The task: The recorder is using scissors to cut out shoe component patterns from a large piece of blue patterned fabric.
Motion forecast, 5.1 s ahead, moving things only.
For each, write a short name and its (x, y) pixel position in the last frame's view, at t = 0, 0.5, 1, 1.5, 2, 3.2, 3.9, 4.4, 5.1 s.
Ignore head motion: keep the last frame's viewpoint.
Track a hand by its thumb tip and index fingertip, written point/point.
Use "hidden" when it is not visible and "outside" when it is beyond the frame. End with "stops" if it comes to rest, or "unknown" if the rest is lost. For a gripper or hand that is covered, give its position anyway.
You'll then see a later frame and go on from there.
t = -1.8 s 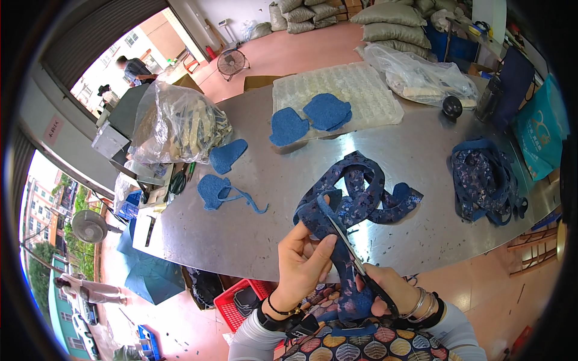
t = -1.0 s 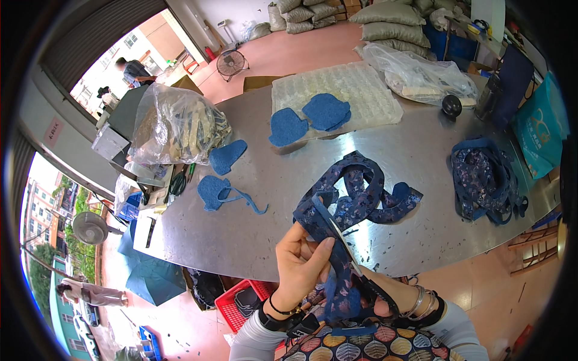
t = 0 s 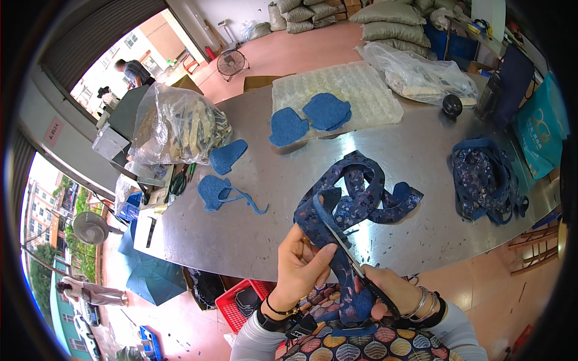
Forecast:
left hand: (332, 247)/(322, 208) (322, 233)/(318, 205) (326, 238)/(318, 203) (315, 226)/(322, 205) (323, 233)/(329, 217) (320, 232)/(326, 222) (321, 234)/(324, 222) (312, 227)/(324, 211) (316, 232)/(317, 222)
right hand: (376, 319)/(359, 286) (370, 321)/(359, 284) (370, 318)/(362, 282) (372, 317)/(362, 282) (375, 314)/(359, 281) (372, 314)/(356, 283) (364, 311)/(359, 286) (378, 311)/(361, 289) (367, 307)/(355, 290)

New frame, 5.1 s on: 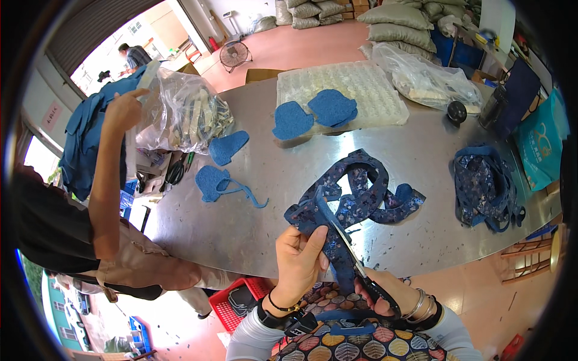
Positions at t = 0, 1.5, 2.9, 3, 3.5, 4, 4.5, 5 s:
black-handled scissors: (365, 275) (363, 273) (369, 233) (371, 232) (371, 233) (371, 232) (382, 238) (382, 240)
left hand: (321, 229)/(323, 219) (327, 236)/(319, 212) (278, 243)/(265, 233) (281, 240)/(268, 230) (287, 239)/(276, 229) (286, 238)/(275, 229) (255, 236)/(232, 222) (305, 160)/(297, 133)
right hand: (370, 307)/(355, 290) (360, 305)/(358, 288) (367, 248)/(387, 237) (368, 248)/(388, 237) (372, 246)/(386, 236) (372, 245)/(386, 234) (382, 250)/(395, 241) (383, 249)/(395, 242)

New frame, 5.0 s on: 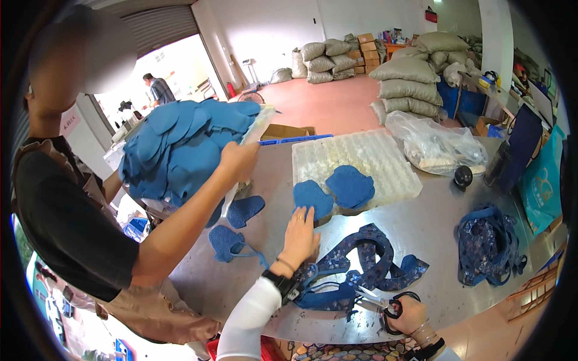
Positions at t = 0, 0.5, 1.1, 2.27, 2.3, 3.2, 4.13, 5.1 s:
black-handled scissors: (386, 306) (385, 306) (386, 306) (391, 306) (391, 305) (400, 296) (400, 293) (405, 290)
neat stack of blue shoe cutouts: (312, 199) (299, 189) (343, 185) (299, 241) (299, 241) (262, 306) (217, 296) (270, 336)
left hand: (318, 233)/(312, 208) (296, 203)/(290, 195) (350, 214)/(351, 196) (298, 266)/(301, 246) (299, 265)/(301, 245) (255, 332)/(260, 319) (194, 305)/(191, 301) (246, 346)/(246, 336)
right hand: (386, 314)/(398, 307) (384, 315)/(397, 308) (384, 314)/(397, 306) (387, 315)/(402, 304) (388, 315)/(402, 305) (399, 305)/(410, 297) (401, 302)/(409, 296) (404, 299)/(413, 292)

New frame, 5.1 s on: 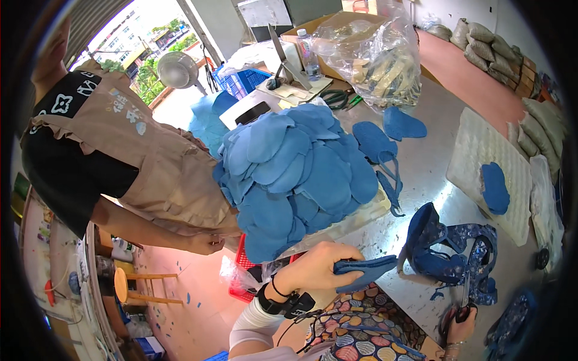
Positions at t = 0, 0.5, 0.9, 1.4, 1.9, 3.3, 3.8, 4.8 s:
black-handled scissors: (464, 305) (464, 304) (464, 305) (463, 304) (456, 305) (449, 307) stops
neat stack of blue shoe cutouts: (365, 271) (309, 206) (311, 206) (309, 205) (388, 231) (444, 187) stops
loose stack of blue shoe cutouts: (494, 188) (494, 188) (494, 188) (494, 188) (494, 188) (488, 179) (484, 179) (486, 183)
left hand: (355, 276)/(362, 263) (286, 200)/(286, 196) (288, 200)/(286, 196) (292, 206)/(288, 202) (392, 236)/(390, 223) (488, 204)/(492, 186) (484, 201)/(487, 186) (490, 199)/(489, 199)
right hand: (457, 311)/(467, 312) (456, 312)/(466, 312) (456, 314)/(466, 313) (456, 313)/(466, 312) (450, 311)/(464, 309) (443, 313)/(452, 313) stops

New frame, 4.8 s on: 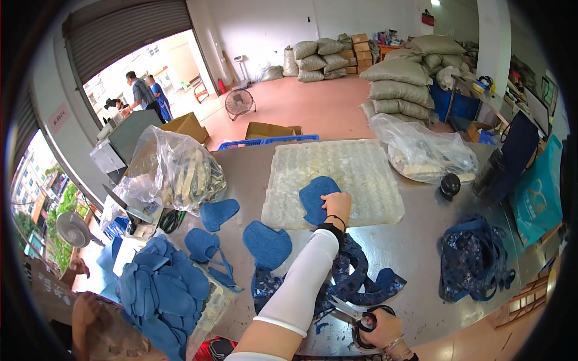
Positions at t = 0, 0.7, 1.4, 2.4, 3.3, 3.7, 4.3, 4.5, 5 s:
black-handled scissors: (358, 319) (355, 316) (359, 312) (362, 317) (372, 304) (371, 304) (370, 304) (370, 304) (369, 309)
loose stack of blue shoe cutouts: (319, 197) (321, 184) (251, 181) (235, 196) (155, 310) (145, 306) (159, 301) (156, 301) (142, 293)
left hand: (338, 203)/(336, 203) (322, 208)/(324, 204) (247, 192)/(247, 191) (208, 205)/(209, 209) (137, 311)/(135, 305) (125, 307)/(128, 300) (145, 297)/(132, 291) (138, 297)/(130, 295) (126, 298)/(115, 290)
right hand: (356, 326)/(370, 318) (354, 324)/(367, 319) (357, 322)/(369, 314) (362, 322)/(373, 313) (374, 313)/(382, 309) (377, 313)/(382, 308) (373, 314)/(382, 309) (374, 314)/(382, 308) (369, 317)/(378, 311)

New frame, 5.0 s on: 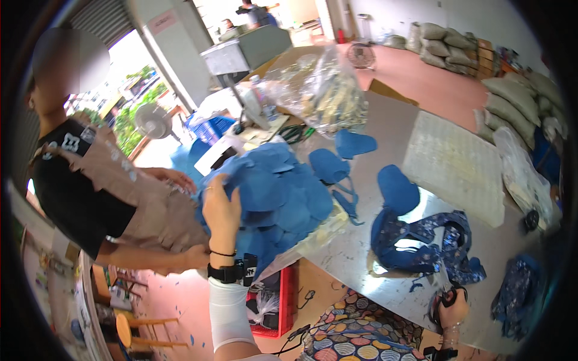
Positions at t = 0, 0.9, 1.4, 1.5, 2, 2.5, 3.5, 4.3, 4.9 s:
neat stack of blue shoe cutouts: (398, 189) (385, 177) (354, 195) (356, 195) (352, 183) (424, 219) (292, 305) (300, 289) (297, 290)
loose stack of blue shoe cutouts: (255, 191) (384, 172) (352, 191) (354, 191) (348, 179) (422, 215) (292, 303) (300, 287) (297, 288)
left hand: (236, 190)/(227, 177) (381, 171)/(383, 166) (339, 190)/(343, 179) (344, 190)/(347, 181) (339, 172)/(340, 168) (407, 198)/(411, 195) (284, 271)/(305, 278) (283, 253)/(293, 255) (283, 255)/(292, 269)

